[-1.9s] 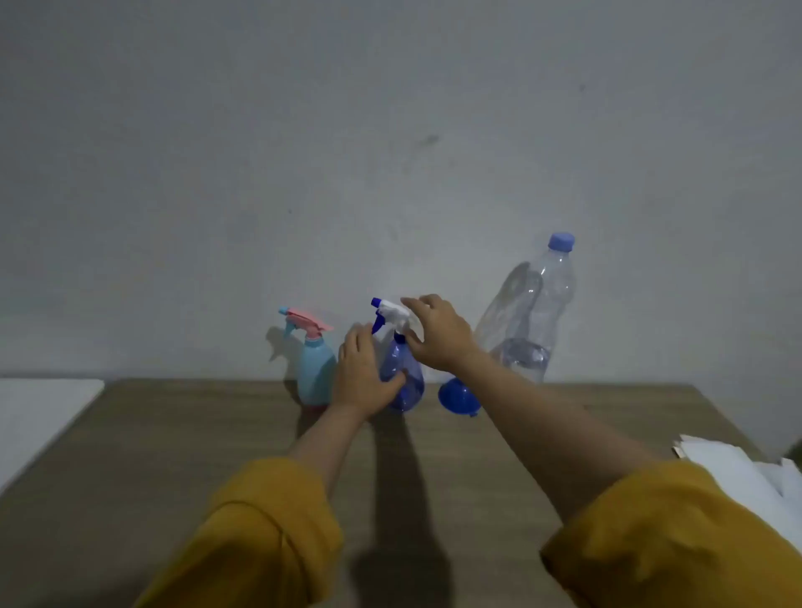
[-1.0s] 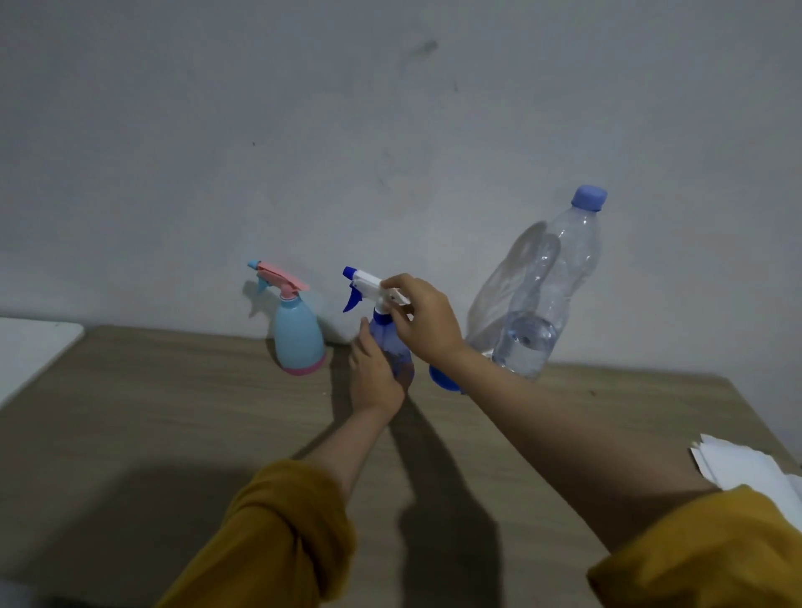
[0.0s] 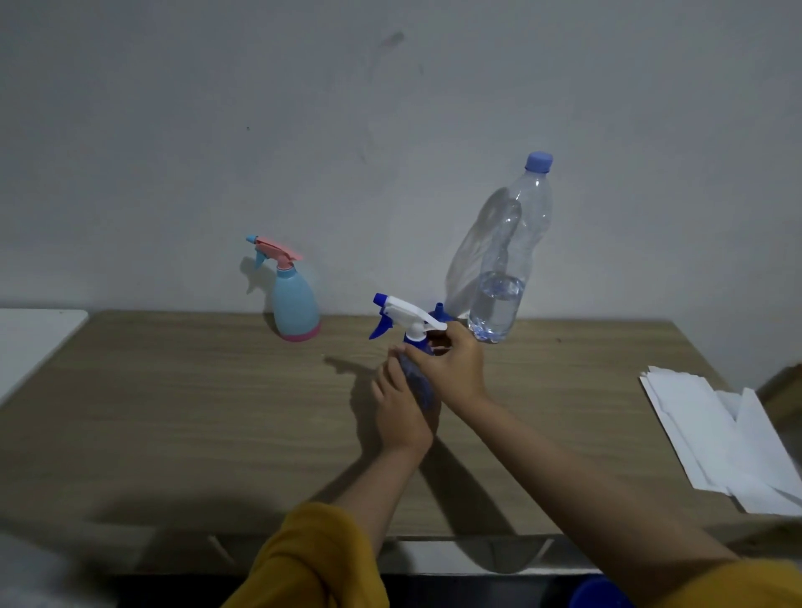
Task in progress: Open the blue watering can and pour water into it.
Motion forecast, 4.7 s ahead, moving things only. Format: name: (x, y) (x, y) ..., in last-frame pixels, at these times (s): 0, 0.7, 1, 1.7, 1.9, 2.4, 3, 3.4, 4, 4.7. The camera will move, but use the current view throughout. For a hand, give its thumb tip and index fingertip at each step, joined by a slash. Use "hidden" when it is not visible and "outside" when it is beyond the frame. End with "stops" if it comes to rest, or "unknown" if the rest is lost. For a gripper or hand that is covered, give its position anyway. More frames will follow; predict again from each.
white and blue spray nozzle with tube: (406, 316) (418, 329) (418, 329) (416, 331) (419, 328) (418, 329) (420, 328) (419, 321) (496, 257) (465, 384)
right hand: (401, 346)/(424, 327) (410, 349)/(434, 311) (407, 353)/(430, 312) (411, 351)/(417, 315) (411, 353)/(414, 316) (405, 357)/(418, 314) (410, 352)/(417, 308) (417, 342)/(421, 299) (501, 281)/(516, 255) (454, 334)/(453, 313)

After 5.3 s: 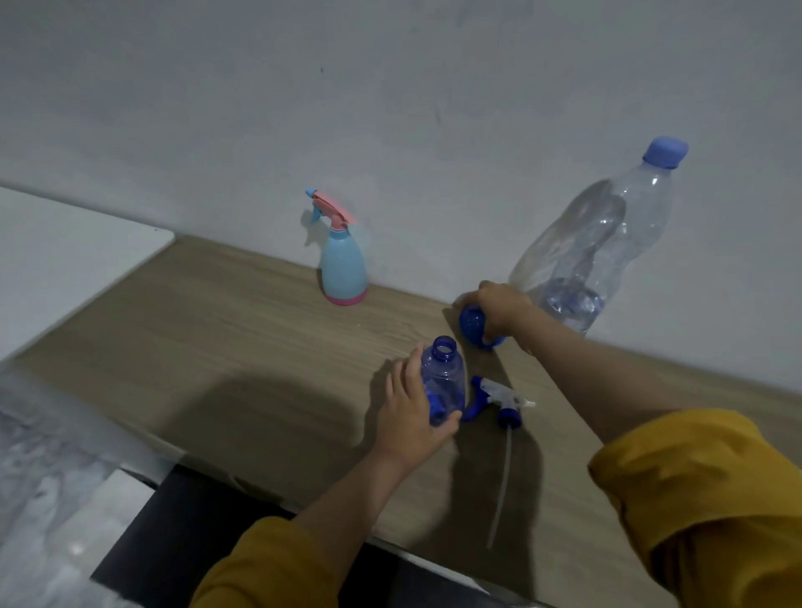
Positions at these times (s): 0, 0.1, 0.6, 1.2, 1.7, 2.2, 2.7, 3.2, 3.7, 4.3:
blue funnel: (476, 325) (466, 308) (457, 298) (454, 323) (456, 323) (428, 311) stops
large clear plastic water bottle: (604, 251) (604, 251) (604, 251) (604, 251) (604, 251) (604, 251) (616, 281) (719, 331) (687, 412) (682, 414)
small blue bottle cap: (665, 153) (665, 153) (665, 153) (665, 153) (665, 153) (668, 152) (671, 165) (796, 171) (800, 265) (800, 263)
left hand: (460, 408)/(414, 342) (462, 408)/(415, 340) (461, 411)/(417, 345) (465, 408)/(408, 324) (477, 365)/(420, 282) (613, 258)/(527, 175) (689, 242)/(619, 182) outside/(713, 198) outside/(721, 267) (792, 384)/(719, 272)
right hand: (486, 340)/(461, 302) (469, 326)/(452, 279) (454, 331)/(484, 290) (439, 367)/(475, 316) (511, 339)/(525, 288) (662, 178)/(672, 145) (653, 163)/(665, 150) (774, 175)/(786, 158) (770, 250)/outside (784, 260)/outside

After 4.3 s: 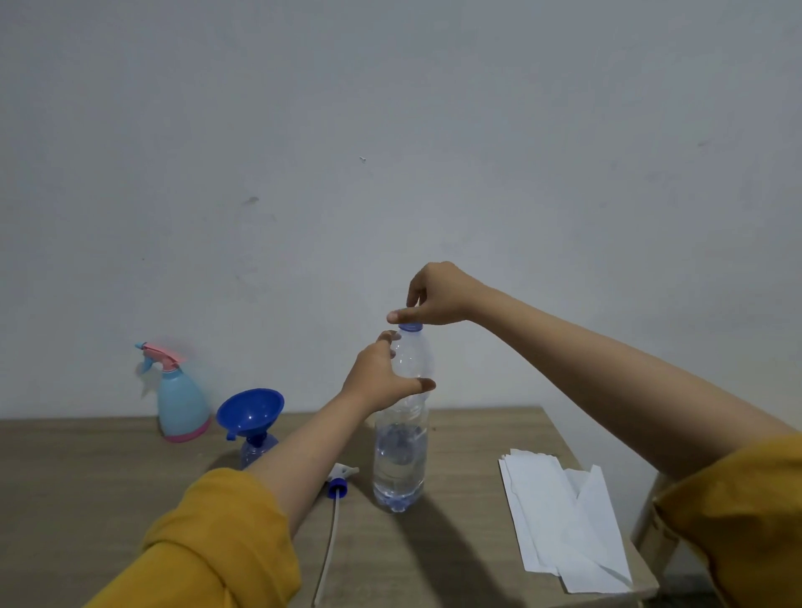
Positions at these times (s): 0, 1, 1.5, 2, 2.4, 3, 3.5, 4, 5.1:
blue funnel: (251, 414) (251, 414) (251, 414) (251, 414) (272, 407) stops
large clear plastic water bottle: (402, 420) (401, 413) (401, 410) (392, 408) (348, 414) (373, 476) (381, 475) (388, 468) (347, 416)
small blue bottle cap: (411, 318) (457, 377) (452, 510) stops
left hand: (433, 380)/(397, 332) (429, 385)/(398, 337) (430, 384)/(395, 333) (360, 361)/(325, 328) (285, 419)/(240, 379) (263, 429)/(238, 390) (253, 430)/(238, 393) stops
right hand: (389, 318)/(411, 311) (446, 384)/(459, 380) (441, 509)/(450, 489) (360, 393)/(413, 324) (316, 394)/(330, 323) (308, 449)/(274, 374) (306, 451)/(263, 385) (305, 455)/(265, 393) (324, 388)/(335, 310)

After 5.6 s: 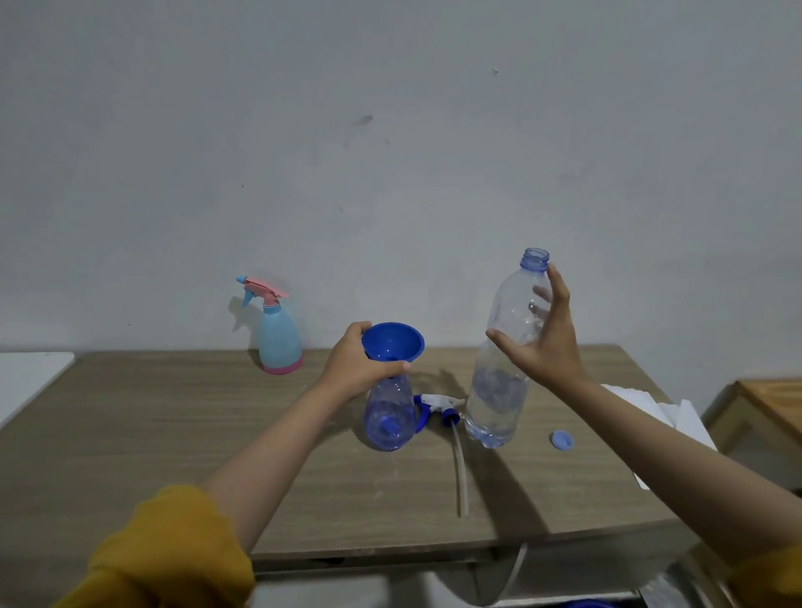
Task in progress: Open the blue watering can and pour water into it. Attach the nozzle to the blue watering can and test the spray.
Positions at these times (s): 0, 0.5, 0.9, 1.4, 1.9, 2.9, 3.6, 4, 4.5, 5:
translucent blue spray bottle body: (390, 414) (390, 414) (393, 412) (379, 412) (342, 417) stops
white and blue spray nozzle with tube: (439, 405) (439, 405) (439, 405) (439, 405) (439, 405) (422, 411) (365, 214) (332, 262) (314, 352) (332, 348)
blue funnel: (392, 343) (388, 346) (378, 342) (409, 348) (390, 454) (377, 462) stops
left hand: (409, 363)/(374, 322) (409, 373)/(357, 322) (407, 401)/(385, 371) (382, 407)/(366, 382) (351, 417)/(328, 385) stops
right hand: (491, 333)/(548, 267) (415, 333)/(422, 288) (363, 362)/(371, 316) (406, 361)/(417, 322) (373, 479)/(410, 469) (429, 419)/(432, 407) (348, 234)/(375, 204) (320, 279)/(342, 247) (309, 371)/(329, 335) (323, 384)/(336, 367)

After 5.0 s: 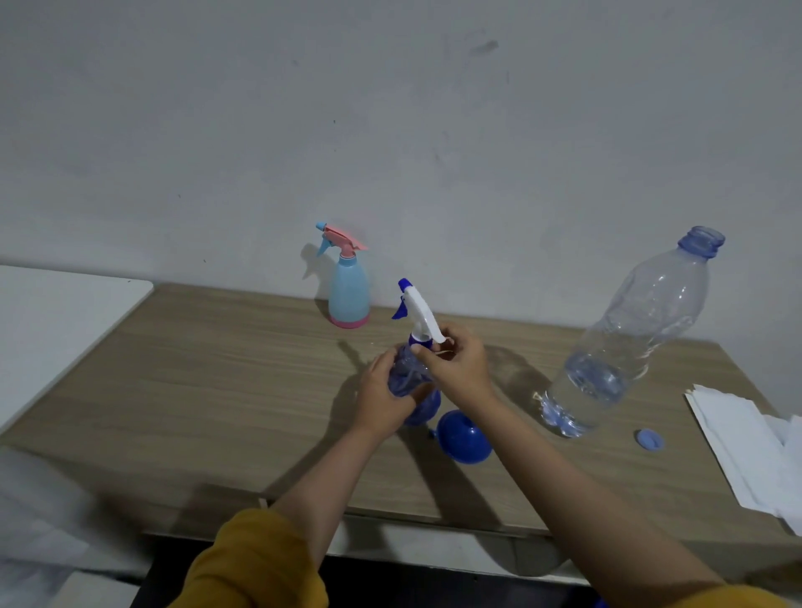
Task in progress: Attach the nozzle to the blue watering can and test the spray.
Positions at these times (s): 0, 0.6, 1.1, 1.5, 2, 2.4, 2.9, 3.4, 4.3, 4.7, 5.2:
translucent blue spray bottle body: (415, 382) (412, 382) (413, 381) (414, 381) (406, 391) (403, 424) (399, 536) (431, 520) (440, 406) (454, 335) (456, 301)
white and blue spray nozzle with tube: (420, 312) (431, 314) (431, 313) (431, 313) (432, 317) (397, 315) (330, 429) (376, 406) (425, 285) (465, 232) (468, 228)
left hand: (430, 385)/(411, 349) (423, 386)/(412, 350) (427, 386)/(413, 347) (433, 382)/(413, 346) (407, 401)/(403, 366) (349, 424)/(314, 385) (274, 462)/(229, 444) (278, 455)/(236, 429) (434, 416)/(400, 363) (468, 352)/(444, 317) (480, 320)/(440, 292)
right hand: (409, 349)/(422, 332) (414, 354)/(427, 335) (411, 347)/(428, 329) (415, 344)/(425, 331) (396, 334)/(443, 303) (370, 337)/(384, 337) (312, 447)/(314, 446) (354, 419)/(358, 416) (403, 290)/(413, 316) (462, 267)/(470, 233) (472, 261)/(480, 224)

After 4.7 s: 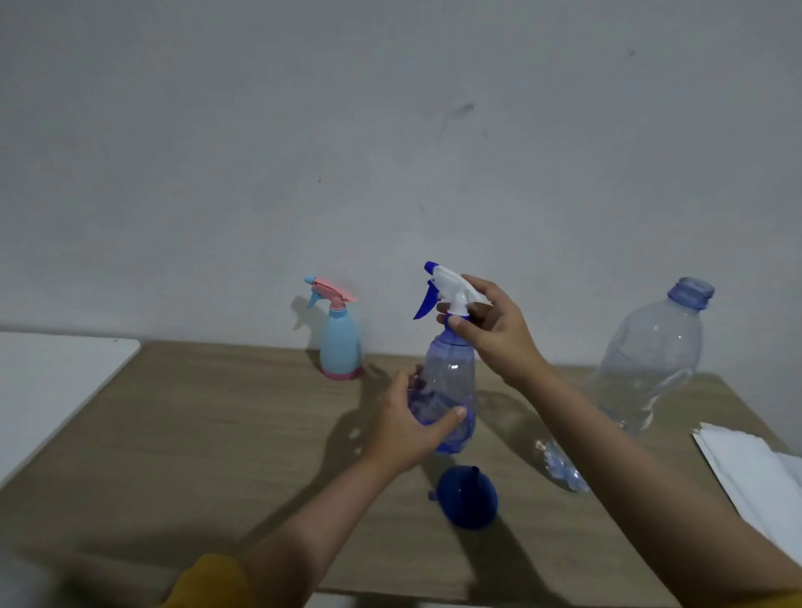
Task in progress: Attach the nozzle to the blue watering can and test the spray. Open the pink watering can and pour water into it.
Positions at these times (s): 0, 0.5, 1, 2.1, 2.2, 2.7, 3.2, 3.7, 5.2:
translucent blue spray bottle body: (449, 390) (450, 348) (431, 343) stops
white and blue spray nozzle with tube: (452, 288) (456, 279) (430, 290) stops
light blue spray bottle with pink nozzle: (340, 337) (340, 337) (340, 337) (344, 333) (349, 333) (391, 440) (390, 443) stops
left hand: (464, 412)/(437, 374) (475, 369)/(432, 341) (456, 363)/(418, 340) (350, 341)/(332, 322) (358, 341)/(335, 322) (416, 456)/(378, 424) (411, 470)/(377, 440) stops
right hand: (452, 323)/(458, 287) (463, 310)/(468, 273) (439, 314)/(437, 284) (351, 296)/(347, 284) (358, 295)/(352, 283) (407, 402)/(394, 378) (375, 421)/(398, 405) (386, 431)/(414, 392) (393, 432)/(403, 381)

